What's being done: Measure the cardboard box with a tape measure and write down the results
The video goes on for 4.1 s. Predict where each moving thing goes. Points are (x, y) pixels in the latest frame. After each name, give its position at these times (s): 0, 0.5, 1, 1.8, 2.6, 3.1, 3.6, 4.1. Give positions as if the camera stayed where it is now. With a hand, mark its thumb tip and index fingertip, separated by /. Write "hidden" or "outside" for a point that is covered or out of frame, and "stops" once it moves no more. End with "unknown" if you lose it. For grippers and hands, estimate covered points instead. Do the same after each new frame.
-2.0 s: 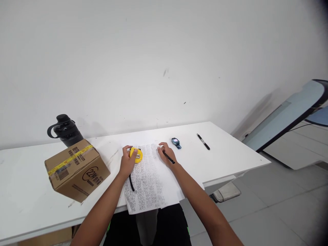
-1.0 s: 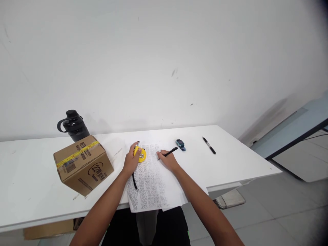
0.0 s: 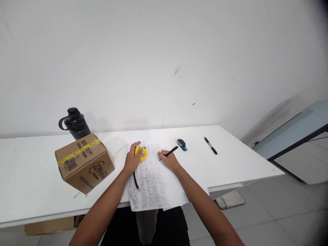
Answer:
left hand: (141, 148)/(140, 144) (141, 148)/(139, 144) (141, 149)/(140, 145) (141, 149)/(141, 145) (140, 148)/(137, 144) (140, 149)/(137, 146) (139, 149)/(133, 146) (139, 149)/(134, 146)

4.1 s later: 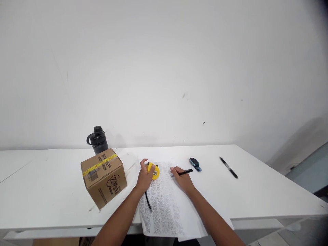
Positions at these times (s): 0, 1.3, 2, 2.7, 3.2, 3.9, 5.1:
yellow tape measure: (154, 172) (154, 172) (155, 173) (155, 173) (156, 173) (157, 173) (103, 185)
slim all-black pen: (182, 173) (183, 172) (171, 174) (169, 169) (170, 169) (172, 170) (164, 187)
left hand: (153, 165)/(148, 161) (153, 166)/(148, 161) (155, 166)/(150, 161) (153, 164)/(153, 162) (154, 165)/(154, 161) (158, 168)/(158, 162) (81, 196)/(86, 176)
right hand: (171, 168)/(172, 175) (172, 168)/(172, 174) (177, 168)/(176, 163) (178, 168)/(176, 163) (179, 167)/(178, 162) (179, 165)/(179, 160) (96, 210)/(101, 178)

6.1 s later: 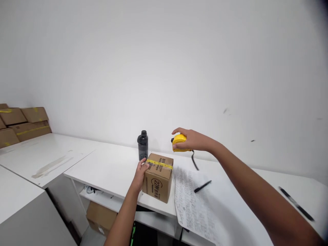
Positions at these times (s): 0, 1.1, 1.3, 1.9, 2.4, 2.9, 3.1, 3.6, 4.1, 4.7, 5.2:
yellow tape measure: (179, 143) (153, 156) (155, 156) (175, 164) (155, 155) (166, 153) (153, 155) (163, 155) (174, 178) (163, 159) (160, 156)
small printed cardboard box with yellow tape: (158, 177) (162, 180) (161, 179) (163, 176) (163, 180) (170, 182) (162, 185) (170, 185) (167, 180) (168, 184) (159, 184)
left hand: (149, 163)/(146, 159) (152, 163)/(150, 158) (153, 163)/(151, 159) (152, 162)/(151, 158) (151, 162)/(150, 158) (155, 165)/(149, 158) (154, 162)/(153, 157) (158, 161)/(158, 157) (158, 162)/(160, 159) (157, 161)/(159, 159) (139, 176)/(137, 171)
right hand: (173, 147)/(171, 136) (149, 156)/(150, 148) (153, 160)/(152, 153) (171, 164)/(171, 156) (152, 158)/(153, 143) (161, 155)/(163, 143) (157, 157)/(158, 145) (161, 157)/(160, 147) (171, 175)/(171, 165) (162, 162)/(163, 154) (158, 157)/(160, 147)

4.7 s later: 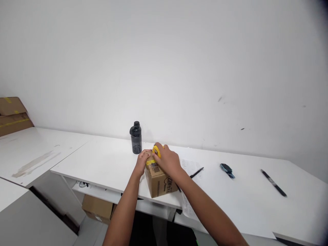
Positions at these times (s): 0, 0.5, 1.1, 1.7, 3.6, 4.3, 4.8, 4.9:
yellow tape measure: (156, 152) (153, 149) (139, 161) (181, 162) (180, 159) (177, 156) (178, 159) (180, 161)
slim all-black pen: (197, 172) (197, 172) (197, 172) (197, 172) (197, 172) (195, 163) (215, 154) (214, 162)
small printed cardboard box with yellow tape: (161, 177) (152, 177) (155, 179) (154, 174) (151, 154) stops
left hand: (150, 154)/(152, 152) (131, 169)/(130, 164) (143, 171)/(136, 161) (142, 171)/(136, 160) (188, 163)/(177, 153) (184, 159)/(173, 152) (186, 163)/(173, 154) (187, 165)/(176, 153)
right hand: (155, 154)/(156, 146) (151, 150)/(153, 139) (139, 167)/(134, 153) (182, 167)/(176, 159) (201, 163)/(195, 160) (200, 170)/(195, 166) (212, 164)/(211, 163) (207, 163)/(209, 166)

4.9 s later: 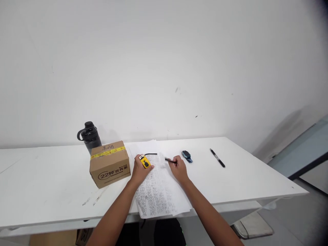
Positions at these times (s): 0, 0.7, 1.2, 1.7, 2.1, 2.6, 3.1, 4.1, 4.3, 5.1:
left hand: (152, 165)/(141, 155) (148, 160)/(146, 155) (147, 160)/(143, 159) (148, 161)/(149, 158) (148, 161)/(149, 159) (148, 161)/(149, 160) (149, 161)/(145, 167) (149, 162)/(146, 168) (153, 164)/(148, 168) (151, 165)/(147, 171)
right hand: (169, 159)/(171, 161) (163, 162)/(166, 168) (163, 163)/(166, 170) (164, 161)/(166, 168) (164, 161)/(166, 168) (164, 161)/(168, 169) (165, 162)/(168, 169) (165, 160)/(168, 169) (166, 160)/(169, 168) (166, 159)/(167, 165)

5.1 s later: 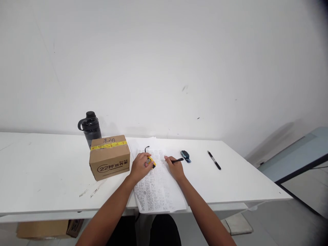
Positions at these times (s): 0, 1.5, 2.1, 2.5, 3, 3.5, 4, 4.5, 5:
yellow tape measure: (151, 162) (130, 176) (152, 155) (144, 157) (138, 156) (136, 152) (136, 152) (136, 151) (137, 149)
slim all-black pen: (175, 161) (161, 179) stops
left hand: (151, 162)/(148, 167) (117, 181)/(111, 177) (79, 173)/(71, 173) (91, 167)/(88, 159) (96, 169)/(96, 159) (99, 167)/(99, 160) (99, 168)/(99, 158) (99, 168)/(99, 159) (98, 164)/(101, 159)
right hand: (166, 157)/(167, 163) (130, 162)/(125, 161) (153, 146)/(152, 147) (145, 149)/(144, 151) (139, 147)/(139, 148) (137, 144)/(137, 144) (136, 143)/(137, 144) (137, 142)/(142, 141) (138, 140)/(140, 141)

